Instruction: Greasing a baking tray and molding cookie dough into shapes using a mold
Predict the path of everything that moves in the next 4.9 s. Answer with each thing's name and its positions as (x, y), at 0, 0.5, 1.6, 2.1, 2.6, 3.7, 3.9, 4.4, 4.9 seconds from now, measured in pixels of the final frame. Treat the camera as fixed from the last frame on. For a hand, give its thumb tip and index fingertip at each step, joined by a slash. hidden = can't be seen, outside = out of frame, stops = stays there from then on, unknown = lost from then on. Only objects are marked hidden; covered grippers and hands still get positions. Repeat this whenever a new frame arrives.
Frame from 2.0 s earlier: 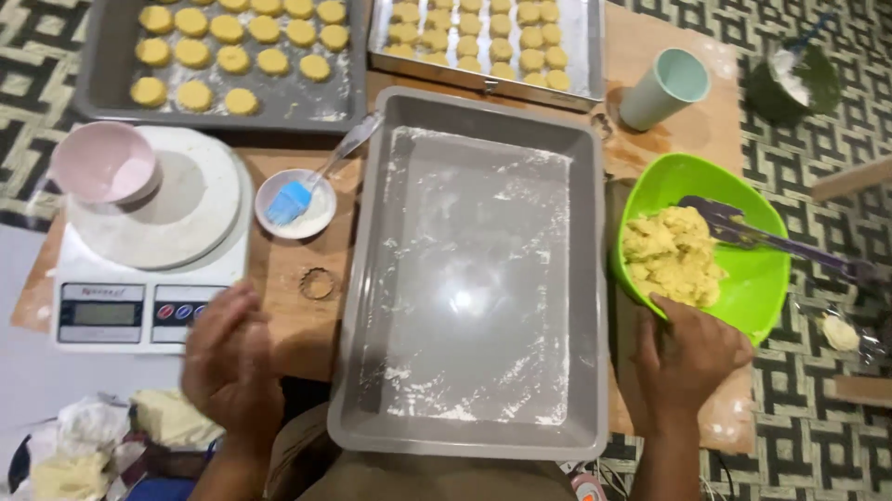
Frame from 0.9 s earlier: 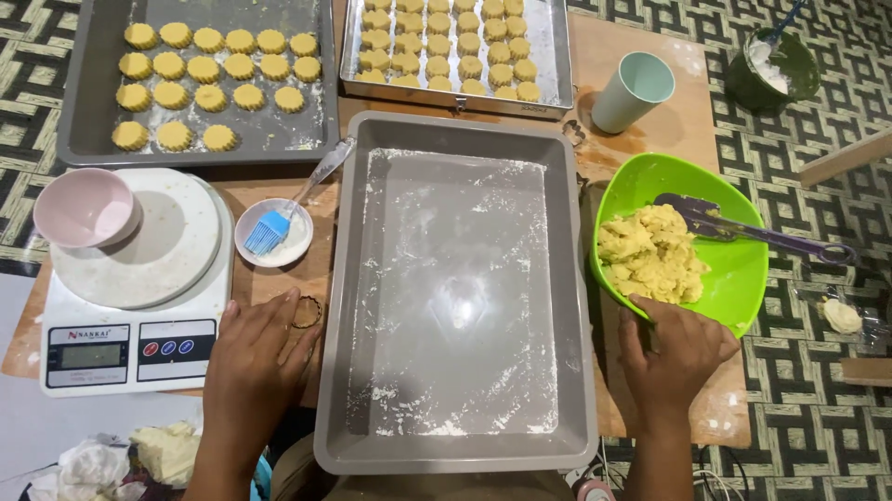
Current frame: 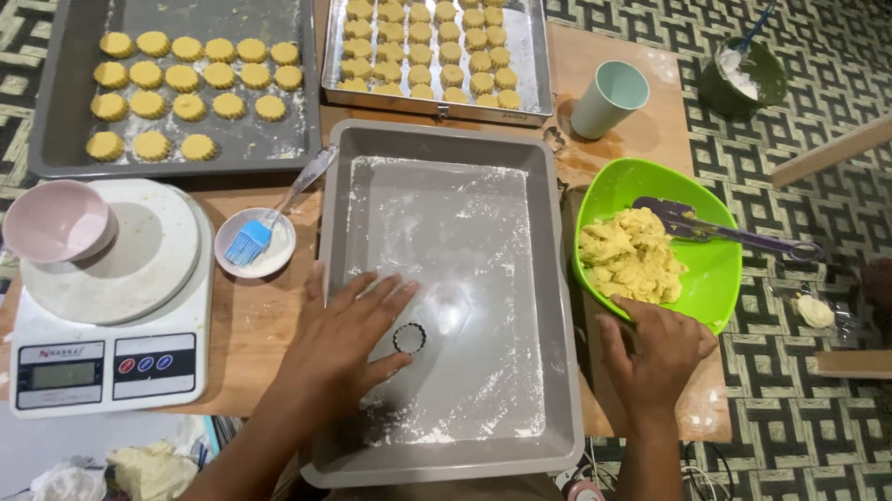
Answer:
small piece of yellow dough: hidden hidden (647, 327) (653, 278) (645, 273) (667, 293) (661, 298) (556, 331) (489, 354)
left hand: (408, 357)/(414, 289) (405, 351)/(404, 325) (403, 350)/(404, 328) (405, 351)/(407, 328) (404, 349)/(406, 327) (405, 349)/(407, 327) (405, 350)/(407, 328) (441, 362)/(432, 339) (469, 362)/(452, 358)
right hand: (610, 317)/(618, 305) (658, 252)/(676, 228) (645, 330)/(634, 315) (656, 290)/(664, 269) (649, 270)/(645, 254) (701, 298)/(667, 258) (686, 309)/(661, 264) (571, 349)/(552, 299) (505, 370)/(478, 323)

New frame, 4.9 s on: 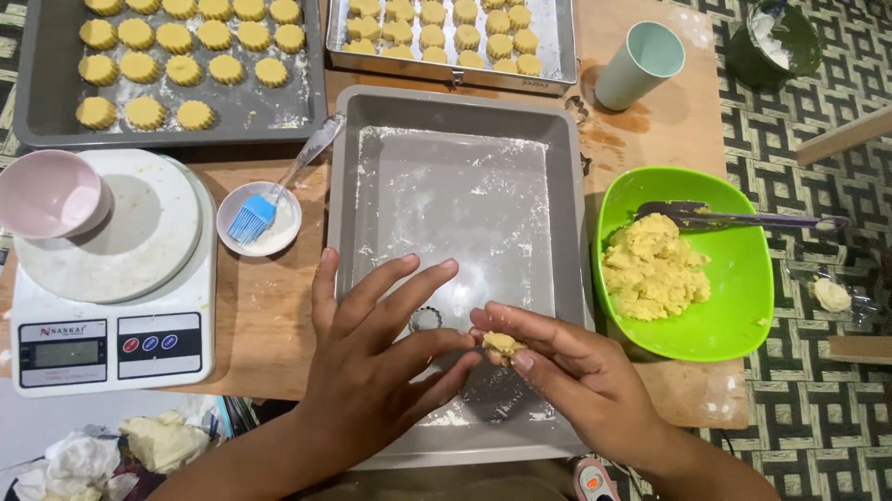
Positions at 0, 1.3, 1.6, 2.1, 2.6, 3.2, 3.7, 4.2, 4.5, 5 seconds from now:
small fluted metal cookie mold: (425, 321) (425, 321) (425, 321) (425, 321) (425, 321) (425, 321) (447, 306) stops
small piece of yellow dough: (500, 344) (534, 363) (493, 387) (494, 386) (514, 379) (523, 306) (476, 305) (457, 303) (447, 301) (444, 305)
left hand: (479, 352)/(461, 348) (65, 372)/(48, 360) (430, 418)/(411, 385) (462, 379)/(444, 388) (232, 315)/(214, 319) (214, 331)/(172, 281) (443, 322)/(441, 292) stops
right hand: (517, 362)/(489, 309) (557, 377)/(540, 311) (518, 398)/(507, 320) (519, 398)/(508, 318) (535, 392)/(529, 311) (542, 317)/(533, 269) (491, 315)/(475, 277) (468, 314)/(444, 300) (520, 323)/(460, 300) (516, 326)/(449, 296)

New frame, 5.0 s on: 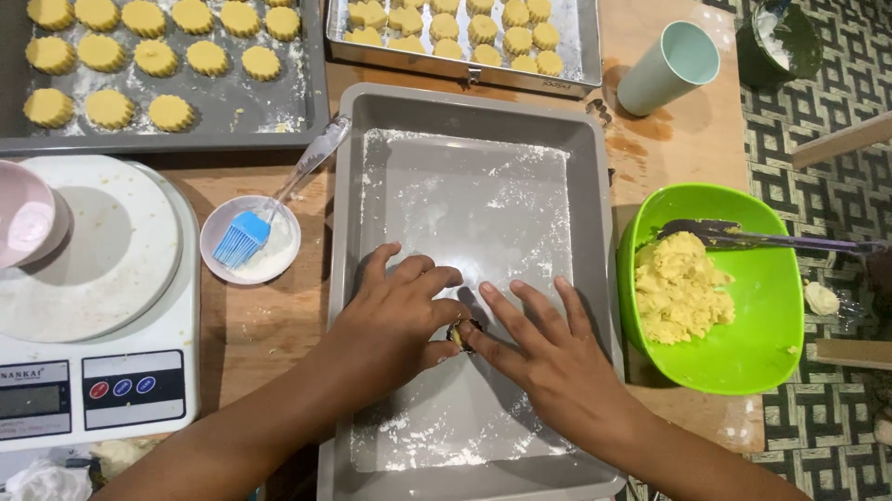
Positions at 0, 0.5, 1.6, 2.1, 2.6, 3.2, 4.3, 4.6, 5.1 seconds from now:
right hand: (537, 358)/(467, 328) (530, 364)/(462, 340) (530, 349)/(469, 332) (528, 353)/(466, 330) (548, 353)/(477, 326) (538, 354)/(477, 343) (523, 357)/(463, 327) (515, 358)/(459, 332) (533, 355)/(467, 323)

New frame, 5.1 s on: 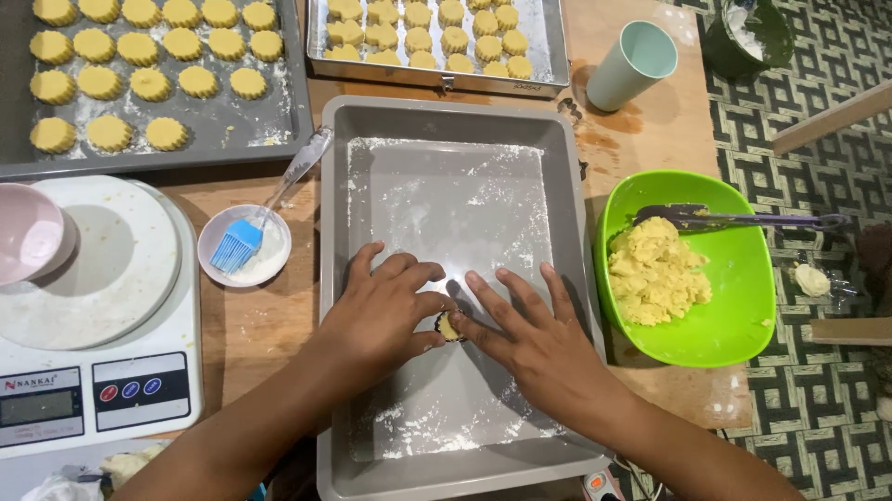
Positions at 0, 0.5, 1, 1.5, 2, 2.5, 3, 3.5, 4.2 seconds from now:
small piece of yellow dough: hidden hidden hidden hidden hidden hidden hidden (670, 270) (695, 260)
right hand: (517, 342)/(452, 314) (662, 264)/(659, 246) (644, 270)/(646, 260) (627, 272)/(626, 254) (646, 278)/(651, 252) (655, 277)/(655, 261) (648, 285)/(655, 275) (670, 288)/(671, 257) (709, 267)/(698, 243)

